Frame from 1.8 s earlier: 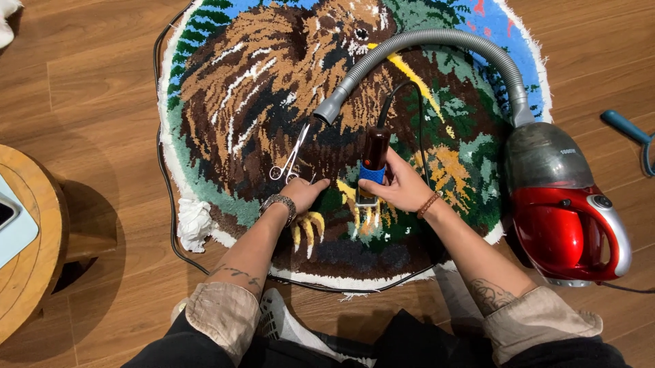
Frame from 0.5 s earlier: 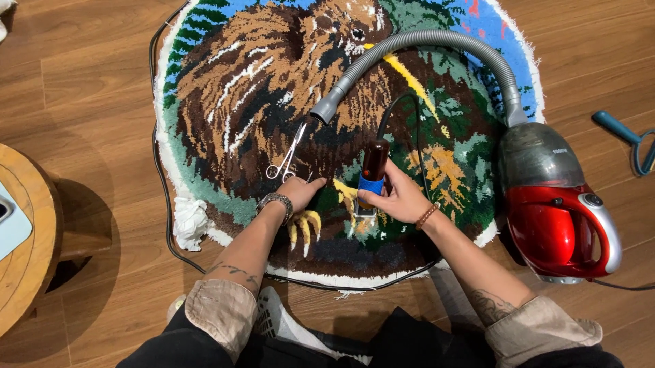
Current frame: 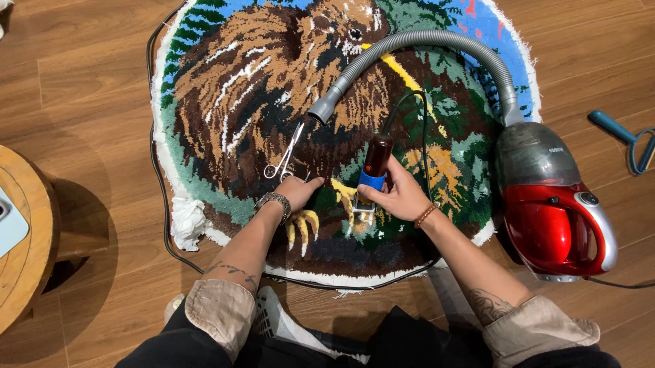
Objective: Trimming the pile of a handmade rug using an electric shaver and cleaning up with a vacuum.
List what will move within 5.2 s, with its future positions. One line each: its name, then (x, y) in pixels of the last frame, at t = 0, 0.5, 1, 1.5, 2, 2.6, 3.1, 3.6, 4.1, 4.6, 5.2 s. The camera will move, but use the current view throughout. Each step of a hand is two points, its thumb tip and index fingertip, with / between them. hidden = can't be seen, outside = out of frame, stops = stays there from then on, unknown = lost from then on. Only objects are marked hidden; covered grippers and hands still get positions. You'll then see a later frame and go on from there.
dark red electric shaver with blue band: (374, 172) (371, 181) (387, 164) (387, 162) (386, 168) (392, 161) (391, 173) (398, 170) (396, 187) (419, 164) (416, 175)
right hand: (363, 186)/(368, 162) (361, 196)/(365, 173) (374, 178)/(382, 156) (376, 177)/(381, 155) (375, 183)/(381, 158) (382, 177)/(387, 157) (383, 188)/(386, 168) (387, 185)/(393, 164) (385, 200)/(391, 179) (405, 177)/(416, 158) (404, 188)/(410, 169)

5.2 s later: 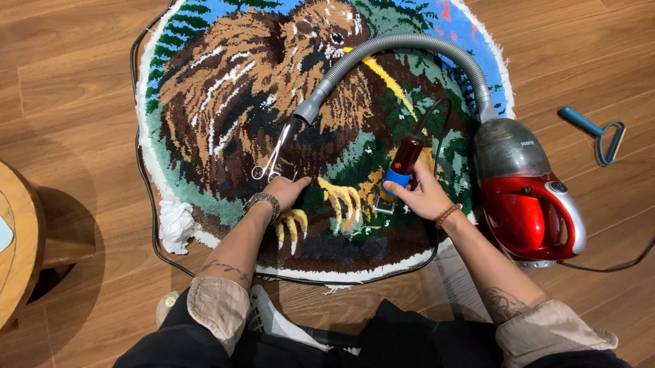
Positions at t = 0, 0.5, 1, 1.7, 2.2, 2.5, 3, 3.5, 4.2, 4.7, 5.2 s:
dark red electric shaver with blue band: (400, 172) (395, 181) (396, 164) (384, 172) (379, 187) (376, 196) (410, 187) (431, 213) (434, 229) (425, 232) (443, 241)
left hand: (310, 182)/(300, 200) (310, 182)/(299, 200) (310, 183)/(299, 201) (310, 182)/(299, 202) (310, 182)/(299, 202) (310, 182)/(299, 201) (307, 180)/(298, 203) (311, 184)/(301, 200) (310, 228)/(306, 233) (292, 246)/(302, 223) (290, 234)/(299, 207)
right hand: (389, 184)/(395, 166) (384, 195)/(389, 179) (381, 177)/(392, 161) (371, 185)/(380, 165) (369, 201)/(373, 179) (366, 210)/(369, 188) (392, 195)/(407, 178) (413, 214)/(436, 206) (415, 222)/(439, 222) (406, 224)/(429, 226) (428, 230)/(454, 234)

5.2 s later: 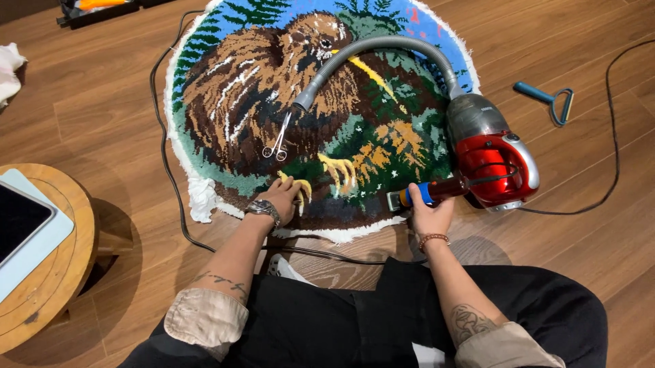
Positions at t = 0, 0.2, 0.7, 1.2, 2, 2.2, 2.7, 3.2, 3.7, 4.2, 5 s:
dark red electric shaver with blue band: (427, 193) (423, 195) (413, 199) (404, 200) (387, 202) (385, 203) (366, 205) (413, 201) (401, 200) (384, 199) (383, 201)
left hand: (293, 206)/(299, 184) (292, 205)/(298, 183) (291, 206)/(298, 183) (290, 204)/(298, 182) (290, 203)/(299, 182) (291, 203)/(298, 182) (292, 204)/(299, 183) (292, 203)/(300, 183) (295, 196)/(302, 183) (302, 198)/(301, 201) (297, 210)/(283, 213)
right hand: (412, 184)/(435, 187) (405, 189)/(430, 190) (398, 192)/(417, 195) (390, 193)/(409, 197) (374, 195)/(394, 197) (372, 197)/(392, 199) (351, 200)/(374, 200) (399, 188)/(423, 197) (387, 188)/(410, 196) (371, 189)/(392, 196) (368, 190)/(391, 195)

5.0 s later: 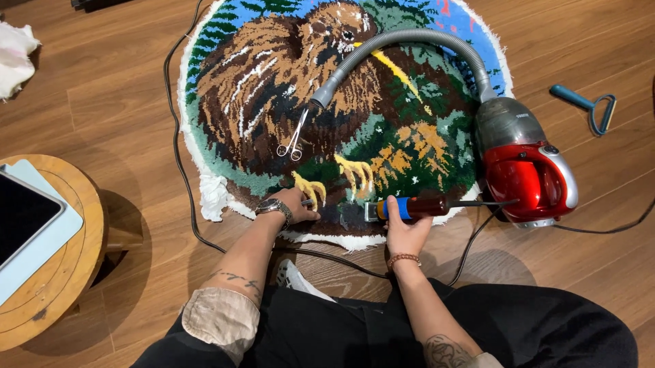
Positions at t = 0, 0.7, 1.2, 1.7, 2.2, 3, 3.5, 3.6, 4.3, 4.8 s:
dark red electric shaver with blue band: (406, 209) (395, 207) (398, 200) (388, 198) (384, 195) (394, 175) (387, 170) (384, 170) (368, 147) (363, 145)
small metal thread snips: (307, 202) (304, 199) (299, 192) stops
left hand: (315, 213)/(301, 215) (311, 204)/(298, 211) (304, 194)/(293, 203) stops
right hand: (392, 197)/(416, 203) (379, 195)/(402, 201) (383, 188)/(406, 196) (374, 185)/(397, 193) (369, 183)/(392, 189) (379, 166)/(401, 170) (369, 162)/(392, 165) (365, 162)/(389, 162) (351, 151)/(370, 140) (346, 152)/(362, 140)

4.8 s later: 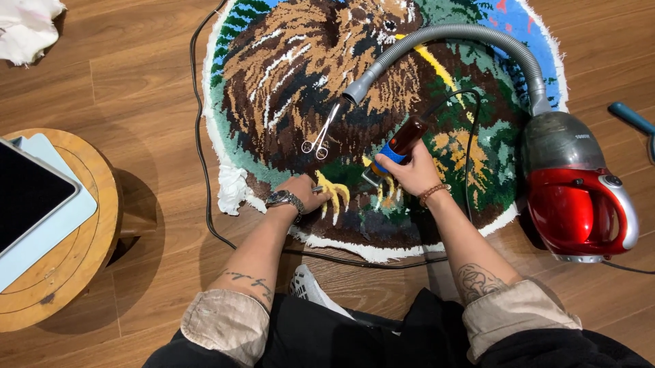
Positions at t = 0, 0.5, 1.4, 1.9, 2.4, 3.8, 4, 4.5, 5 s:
dark red electric shaver with blue band: (395, 150) (394, 152) (416, 178) (414, 183) (410, 182) (417, 177) (418, 177) (412, 177) (405, 178)
right hand: (377, 157)/(395, 145) (376, 159)/(394, 147) (395, 172)/(421, 171) (393, 176)/(418, 178) (394, 172)/(415, 177) (398, 164)/(425, 169) (403, 166)/(428, 172) (390, 167)/(419, 170) (388, 166)/(412, 173)

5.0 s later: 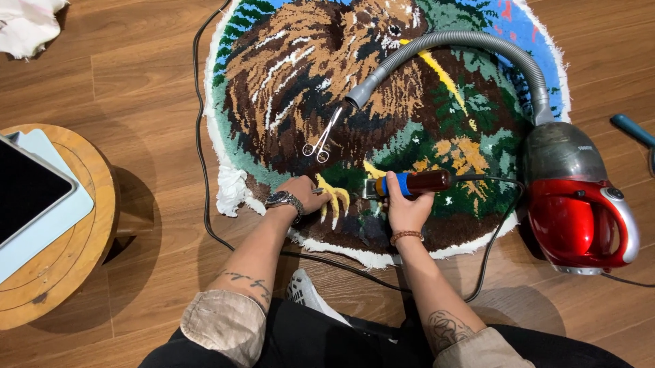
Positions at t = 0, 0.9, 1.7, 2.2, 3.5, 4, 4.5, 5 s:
dark red electric shaver with blue band: (406, 184) (399, 178) (392, 178) (385, 175) (412, 177) (417, 167) (393, 159) (384, 158)
small metal thread snips: (318, 190) (317, 189) (316, 189) (317, 188) (325, 171) (347, 190) (329, 191) (323, 195)
left hand: (325, 192)/(310, 205) (326, 190)/(309, 205) (325, 189)/(308, 204) (325, 187)/(309, 202) (334, 178)/(323, 171) (351, 202)/(353, 193) (339, 210)/(331, 209) (336, 212)/(315, 216)
right hand: (389, 172)/(413, 179) (386, 166)/(406, 174) (373, 166)/(399, 173) (366, 165)/(390, 171) (397, 163)/(420, 173) (407, 161)/(420, 165) (382, 159)/(395, 154) (369, 165)/(382, 153)

